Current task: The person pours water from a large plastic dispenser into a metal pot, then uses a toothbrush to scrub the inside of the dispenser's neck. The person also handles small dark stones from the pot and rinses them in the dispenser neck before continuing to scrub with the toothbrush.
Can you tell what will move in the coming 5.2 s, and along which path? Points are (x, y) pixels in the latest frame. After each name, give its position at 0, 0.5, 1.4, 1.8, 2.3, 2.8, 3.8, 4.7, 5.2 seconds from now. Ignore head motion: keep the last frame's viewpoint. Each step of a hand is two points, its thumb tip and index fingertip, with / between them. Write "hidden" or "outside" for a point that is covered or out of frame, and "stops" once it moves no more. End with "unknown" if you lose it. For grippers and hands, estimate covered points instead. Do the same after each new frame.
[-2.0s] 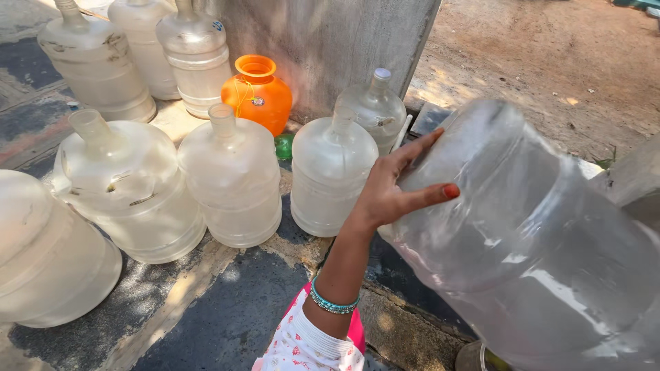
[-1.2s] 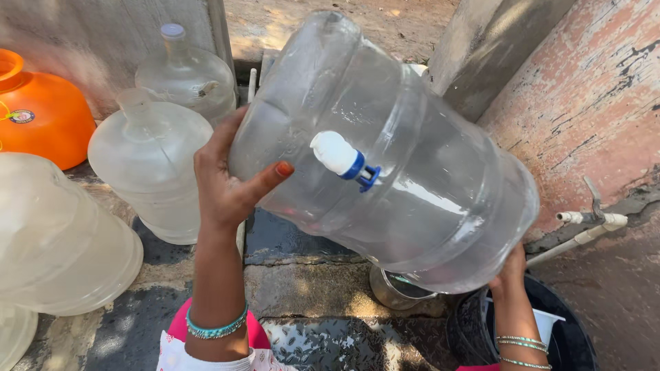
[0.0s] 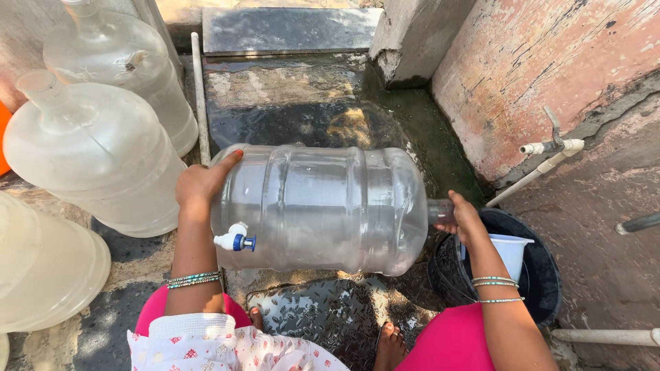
large clear plastic water dispenser with blue tap: (322, 209) (321, 117) (298, 138) (303, 205) (328, 122) (320, 146) (336, 136) (350, 120) (338, 211)
left hand: (242, 154)/(207, 175) (205, 162)/(135, 98) (179, 190)/(133, 111) (223, 158)/(181, 163) (129, 156)/(156, 116) (191, 139)/(183, 117) (127, 157)/(173, 127) (161, 179)/(163, 107) (263, 159)/(226, 172)
right hand: (451, 184)/(440, 197) (503, 172)/(481, 160) (469, 167)/(449, 162) (432, 191)/(418, 206) (483, 157)/(457, 152) (468, 170)/(457, 171) (513, 167)/(495, 161) (531, 171)/(506, 166) (458, 186)/(449, 200)

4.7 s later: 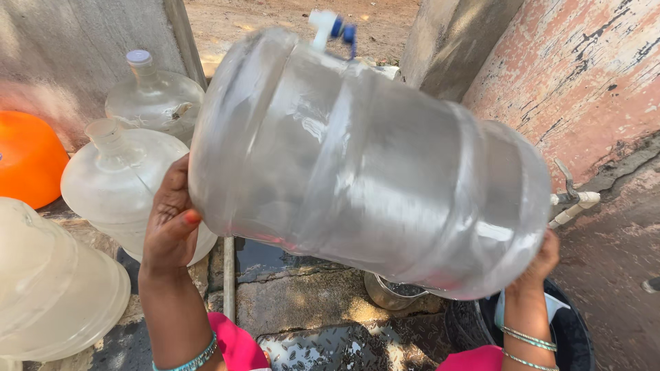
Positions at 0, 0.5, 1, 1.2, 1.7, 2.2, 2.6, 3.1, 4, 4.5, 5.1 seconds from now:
large clear plastic water dispenser with blue tap: (366, 167) (352, 255) (340, 168) (328, 180) (324, 155) (463, 213) (494, 132) (380, 131) (422, 134) (423, 111) (565, 168)
left hand: (193, 215)/(201, 152) (282, 200)/(246, 211) (193, 204)/(181, 163) (216, 187)/(203, 166) (265, 117)/(218, 80) (521, 323)/(537, 184) (326, 179)/(340, 184) (367, 237)/(362, 234) (426, 239)/(424, 219) (418, 227)/(408, 207) (434, 238)/(425, 212)
right hand: (548, 222)/(522, 216) (474, 234)/(465, 248) (520, 230)/(509, 220) (476, 223)/(462, 220) (434, 222)/(414, 216) (402, 274)/(383, 257) (409, 237)/(389, 221) (387, 227)/(367, 213) (413, 235)/(400, 226) (403, 216)/(389, 203) (414, 230)/(403, 215)

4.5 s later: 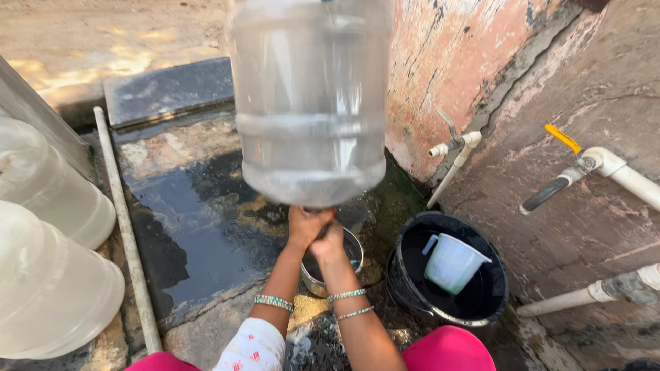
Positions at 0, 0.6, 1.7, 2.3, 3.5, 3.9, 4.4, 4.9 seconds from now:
large clear plastic water dispenser with blue tap: (311, 88) (449, 113) (369, 101) (347, 69) (305, 78) (229, 69) (385, 67) (296, 54)
left hand: (339, 205)/(326, 188) (355, 212)/(343, 188) (352, 197)/(347, 181) (294, 167)/(310, 160) (273, 196)/(294, 188) (270, 203)/(292, 197) (273, 201)/(297, 197) (271, 204)/(293, 201)
right hand: (325, 198)/(309, 189) (339, 208)/(325, 196) (360, 200)/(343, 196) (319, 180)/(311, 176) (288, 189)/(303, 172) (267, 200)/(281, 181) (301, 189)/(314, 173) (276, 205)/(289, 188)

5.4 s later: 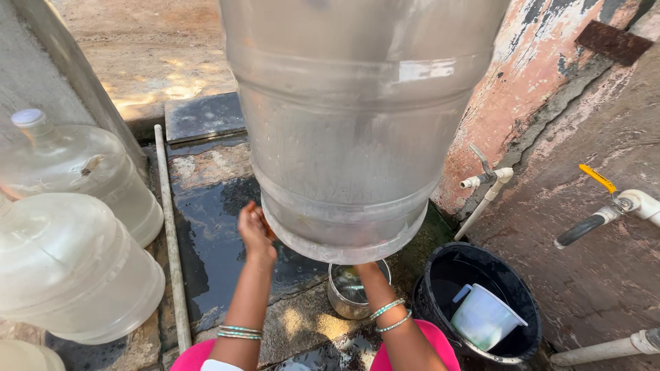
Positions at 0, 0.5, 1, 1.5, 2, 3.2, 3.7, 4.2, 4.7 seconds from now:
large clear plastic water dispenser with blue tap: (353, 108) (209, 132) (471, 119) (176, 131) (454, 111) (467, 120) (173, 144) (438, 109) (155, 151)
left hand: (247, 192)/(261, 206) (181, 162)/(205, 138) (243, 176)/(260, 157) (159, 196)/(191, 174) (214, 194)/(260, 171) (237, 189)/(263, 166) (155, 192)/(183, 178) (231, 193)/(273, 170) (136, 201)/(164, 178)
right hand: (328, 215)/(339, 201) (335, 227)/(346, 209) (335, 225)/(336, 216) (314, 243)/(332, 209) (345, 227)/(351, 210) (343, 237)/(357, 209) (325, 241)/(341, 207) (340, 223)/(348, 206) (314, 245)/(329, 215)

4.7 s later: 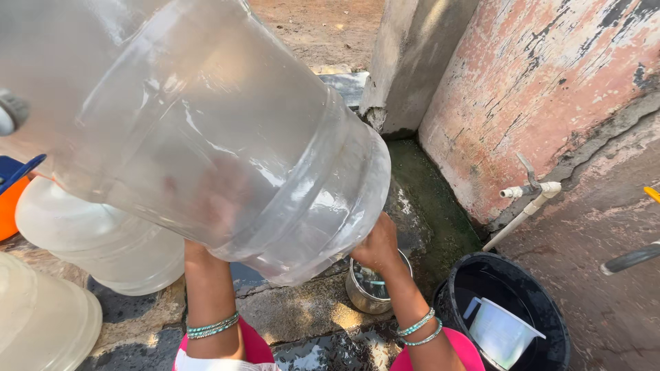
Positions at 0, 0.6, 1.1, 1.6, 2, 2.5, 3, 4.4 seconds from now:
large clear plastic water dispenser with blue tap: (201, 124) (480, 92) (415, 98) (437, 93) (377, 100) (342, 91) (339, 94) (322, 111)
left hand: (179, 169)/(206, 151) (334, 200)/(361, 200) (332, 216)/(352, 215) (330, 213)/(351, 211) (322, 204)/(345, 201) (320, 206)/(341, 201) (245, 176)/(266, 165) (233, 180)/(246, 171)
right hand: (339, 235)/(357, 208) (359, 211)/(381, 188) (328, 221)/(347, 199) (340, 215)/(359, 195) (328, 215)/(346, 195) (320, 218)/(339, 197) (365, 216)/(378, 199) (345, 220)/(360, 201)

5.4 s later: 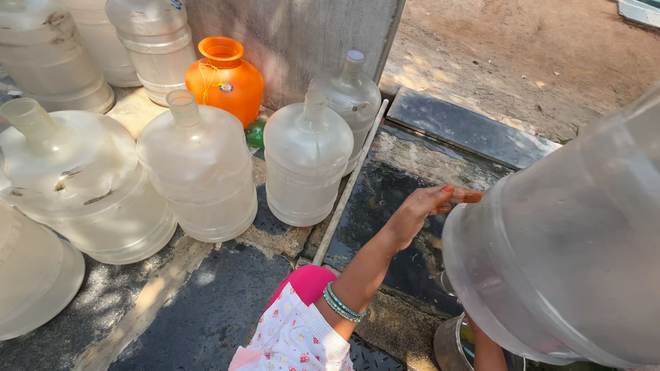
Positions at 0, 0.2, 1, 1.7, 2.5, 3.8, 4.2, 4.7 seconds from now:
large clear plastic water dispenser with blue tap: (583, 247) (585, 226) outside (473, 158) (367, 117) hidden hidden hidden
left hand: (444, 188)/(467, 190) (415, 175)/(435, 177) (424, 199)/(450, 183) (373, 179)/(399, 176) (359, 180)/(386, 182) unknown
right hand: (461, 254)/(482, 245) (464, 264)/(485, 255) (454, 277)/(475, 265) (441, 270)/(461, 261) (409, 266)/(426, 255) unknown

